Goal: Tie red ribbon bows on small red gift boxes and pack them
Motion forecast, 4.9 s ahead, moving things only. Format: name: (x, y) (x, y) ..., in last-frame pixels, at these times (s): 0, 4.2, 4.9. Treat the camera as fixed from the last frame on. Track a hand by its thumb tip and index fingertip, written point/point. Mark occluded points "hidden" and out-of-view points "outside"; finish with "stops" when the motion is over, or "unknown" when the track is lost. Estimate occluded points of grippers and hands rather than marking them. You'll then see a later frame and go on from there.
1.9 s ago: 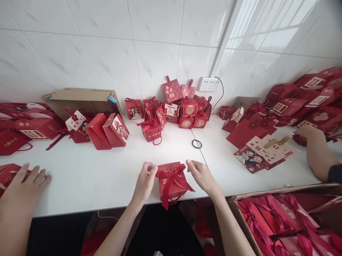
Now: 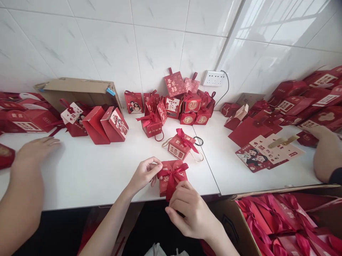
red gift box with ribbon bow and gold rope handles: (181, 146) (181, 146) (172, 147)
left hand: (162, 165)/(160, 169) (192, 167)/(193, 168) (155, 142)/(156, 139)
right hand: (172, 205)/(174, 215) outside (182, 148)/(184, 143)

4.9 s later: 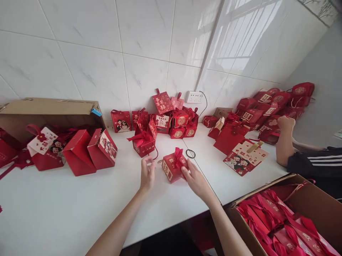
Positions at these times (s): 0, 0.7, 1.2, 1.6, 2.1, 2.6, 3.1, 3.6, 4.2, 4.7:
red gift box with ribbon bow and gold rope handles: (175, 166) (166, 180) (170, 179) (172, 181) (174, 184) (173, 183) (174, 183) (172, 183) (172, 182) (171, 184)
left hand: (153, 163)/(153, 160) (157, 161)/(160, 164) (160, 164)/(161, 167) (160, 165)/(163, 165) (175, 178)/(178, 178) (175, 176)/(174, 179) (168, 174)/(170, 173) (164, 172)/(163, 176) (169, 172)/(168, 178) (169, 173)/(169, 177)

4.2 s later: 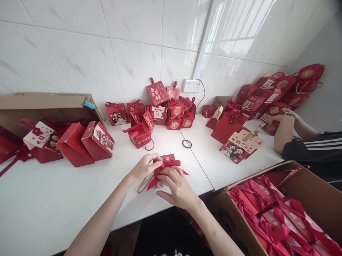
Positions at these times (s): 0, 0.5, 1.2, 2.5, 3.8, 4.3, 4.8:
red gift box with ribbon bow and gold rope handles: (166, 170) (164, 172) (165, 173) (165, 174) (168, 176) (169, 179) (170, 179)
left hand: (162, 161)/(161, 166) (161, 162)/(162, 166) (166, 164)/(165, 168) (155, 164)/(151, 168) (157, 165)/(156, 176) (168, 171)/(169, 170) (167, 172)/(168, 169)
right hand: (158, 189)/(158, 180) (169, 184)/(165, 185) (168, 185)/(164, 187) (170, 160)/(175, 167) (178, 162)/(179, 171) (179, 178)/(185, 189) (182, 201)/(183, 213)

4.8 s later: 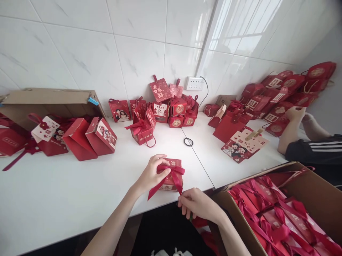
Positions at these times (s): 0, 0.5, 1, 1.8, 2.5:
red gift box with ribbon bow and gold rope handles: (170, 175) (168, 175) (212, 176) outside outside
left hand: (168, 168)/(169, 165) (161, 163)/(159, 168) (197, 174)/(199, 177) (191, 157)/(188, 156) (191, 159)/(189, 157)
right hand: (181, 197)/(183, 208) (172, 191)/(179, 158) (209, 191)/(229, 172) outside unknown

